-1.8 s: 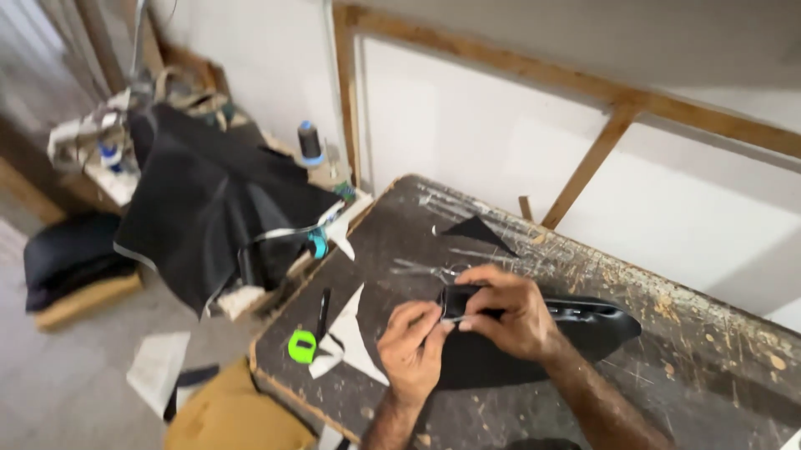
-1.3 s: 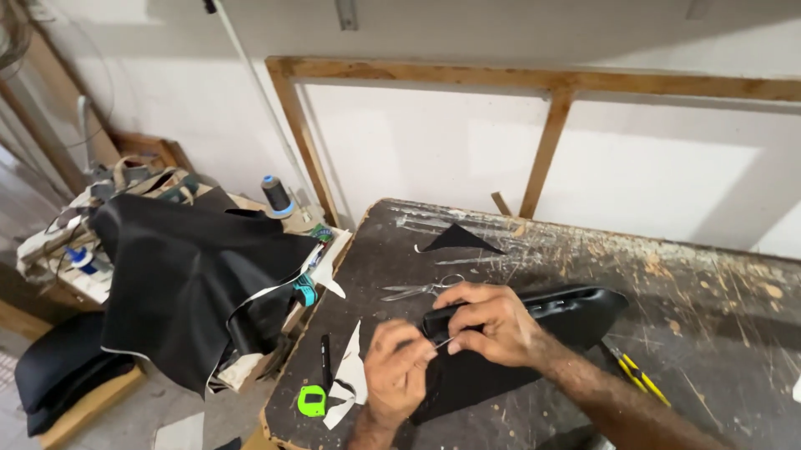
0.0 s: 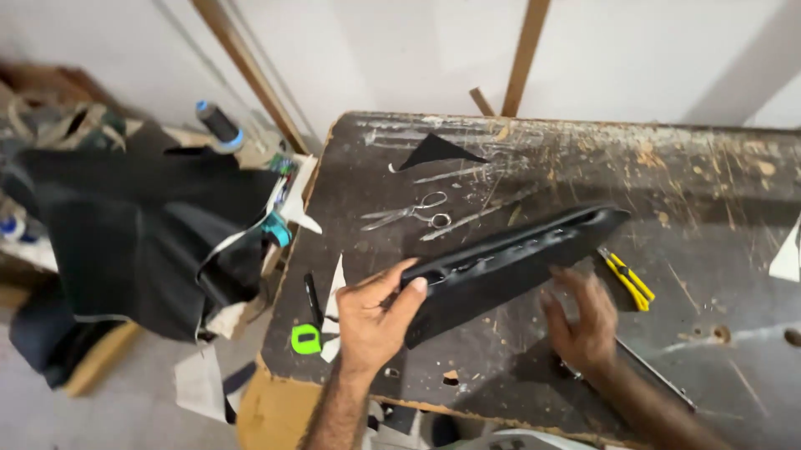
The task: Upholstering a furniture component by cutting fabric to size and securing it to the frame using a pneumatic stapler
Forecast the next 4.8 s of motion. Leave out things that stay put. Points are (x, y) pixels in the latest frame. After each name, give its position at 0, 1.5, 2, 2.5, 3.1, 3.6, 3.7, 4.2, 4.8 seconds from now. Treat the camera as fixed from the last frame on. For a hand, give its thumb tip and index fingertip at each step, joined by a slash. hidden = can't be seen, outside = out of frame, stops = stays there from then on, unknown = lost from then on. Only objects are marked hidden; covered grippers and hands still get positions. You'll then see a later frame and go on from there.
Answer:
black vinyl-covered panel: (501, 270) (465, 279) (465, 280) (461, 277) (528, 252) (525, 257) (525, 242) (493, 257) (461, 277)
silver pneumatic stapler: (619, 373) (545, 375) (564, 354) (540, 351) (653, 362) (638, 365) stops
left hand: (418, 280)/(413, 259) (431, 303)/(422, 281) (426, 300)/(420, 281) (422, 298)/(415, 277) (486, 287)/(444, 222) (555, 255)/(518, 224) (528, 255)/(483, 209) (425, 290)/(399, 276) (425, 270)/(402, 262)
right hand: (541, 305)/(553, 278) (526, 395)/(541, 437) (549, 376)/(565, 417) (543, 379)/(551, 406) (617, 389)/(632, 350) (589, 251)/(612, 224) (605, 239)/(634, 191) (493, 249)/(494, 190) (432, 249)/(442, 244)

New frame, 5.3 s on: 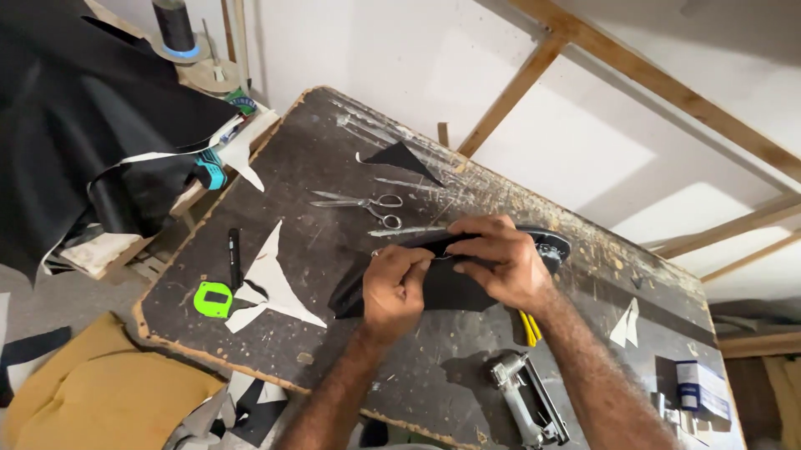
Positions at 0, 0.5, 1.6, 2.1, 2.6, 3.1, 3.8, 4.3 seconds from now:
black vinyl-covered panel: (448, 275) (440, 273) (446, 269) (461, 267) (487, 247) (459, 246) (433, 225) (438, 231)
silver pneumatic stapler: (526, 395) (526, 395) (526, 395) (526, 395) (521, 395) (541, 384) (538, 360) (547, 347)
left hand: (425, 257)/(431, 253) (444, 270)/(437, 262) (455, 273)/(449, 272) (461, 269)/(451, 276) (458, 258)/(451, 250) (459, 270)/(453, 260) (446, 243)/(447, 244) (449, 238)/(444, 237)
right hand: (452, 264)/(450, 251) (455, 268)/(458, 261) (464, 271)/(471, 273) (483, 269)/(494, 270) (499, 424)/(526, 388) (522, 410)/(526, 404) (508, 397)/(521, 387) (523, 380)/(524, 395)

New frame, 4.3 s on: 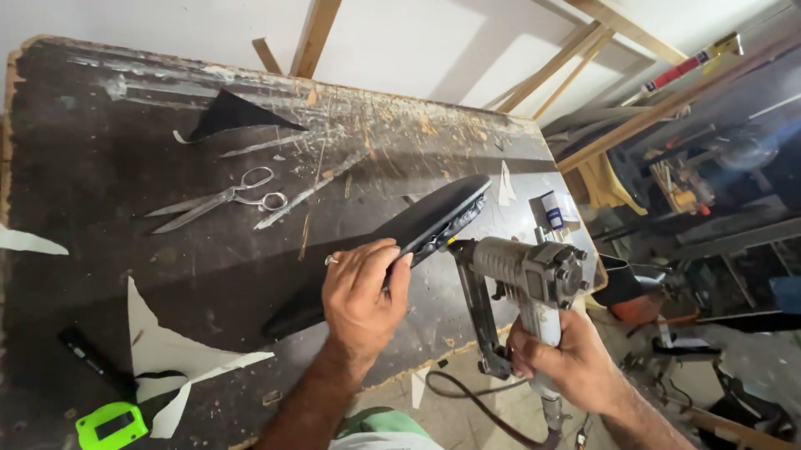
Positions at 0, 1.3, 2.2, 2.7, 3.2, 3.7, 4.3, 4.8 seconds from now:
black vinyl-covered panel: (388, 250) (352, 270) (349, 273) (352, 263) (354, 264) (387, 230) (450, 212) (504, 206)
silver pneumatic stapler: (519, 297) (528, 266) (493, 275) (520, 250) (490, 255) (473, 297) (484, 296) (484, 296)
left hand: (405, 253)/(398, 253) (396, 256)/(391, 259) (376, 251)/(383, 241) (377, 249)/(384, 239) (383, 248)/(388, 239) (373, 291)/(326, 250) (470, 218)/(453, 187) (518, 204)/(514, 184)
right hand: (519, 342)/(526, 355) (544, 311)/(538, 306) (514, 319)/(509, 314) (528, 305)/(535, 316) (499, 317)/(520, 334) (493, 323)/(479, 287) (490, 258)/(482, 255) (513, 209)/(514, 201)

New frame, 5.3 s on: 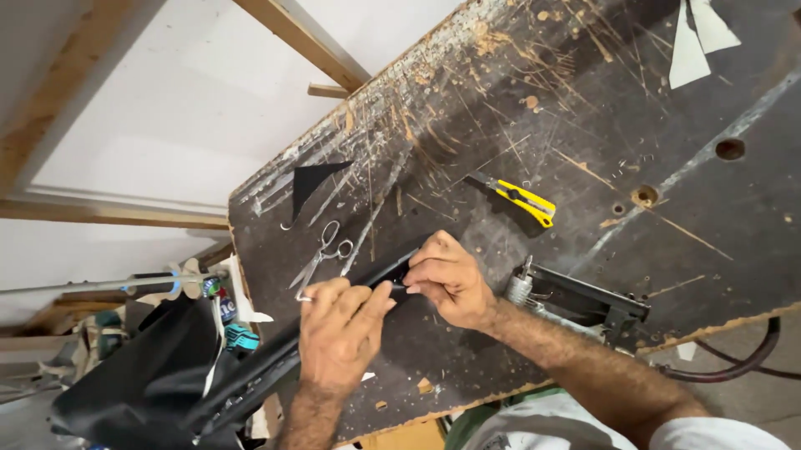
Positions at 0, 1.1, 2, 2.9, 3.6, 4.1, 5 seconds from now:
black vinyl-covered panel: (319, 344) (357, 299) (321, 353) (324, 347) (304, 358) (314, 365) (304, 363)
silver pneumatic stapler: (573, 306) (573, 306) (490, 285) (469, 284) (459, 285) (457, 297) (431, 310)
left hand: (389, 299)/(388, 287) (382, 254)/(371, 242) (390, 267)/(376, 254) (393, 265)/(378, 257) (368, 286)/(349, 291) (371, 284)/(353, 285) (318, 259)/(343, 277)
right hand: (408, 280)/(406, 281) (414, 267)/(416, 251) (483, 288)/(492, 302) (461, 296)/(475, 316) (448, 307)/(480, 332) (450, 319)/(471, 341) (416, 334)/(439, 362)

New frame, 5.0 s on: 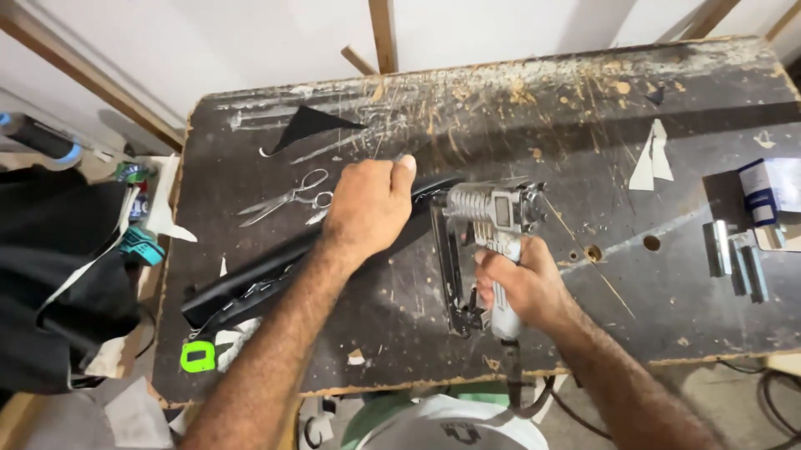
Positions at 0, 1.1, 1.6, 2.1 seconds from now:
black vinyl-covered panel: (325, 256) (317, 256) (329, 242) (333, 229)
silver pneumatic stapler: (484, 247) (461, 270) (547, 314) (548, 308)
left hand: (409, 159)/(402, 193) (391, 128)/(398, 175) (426, 194)/(391, 151) (350, 233)/(296, 193)
right hand: (471, 259)/(485, 289) (447, 295)/(466, 332) (525, 330)/(518, 298) (510, 353)/(521, 303)

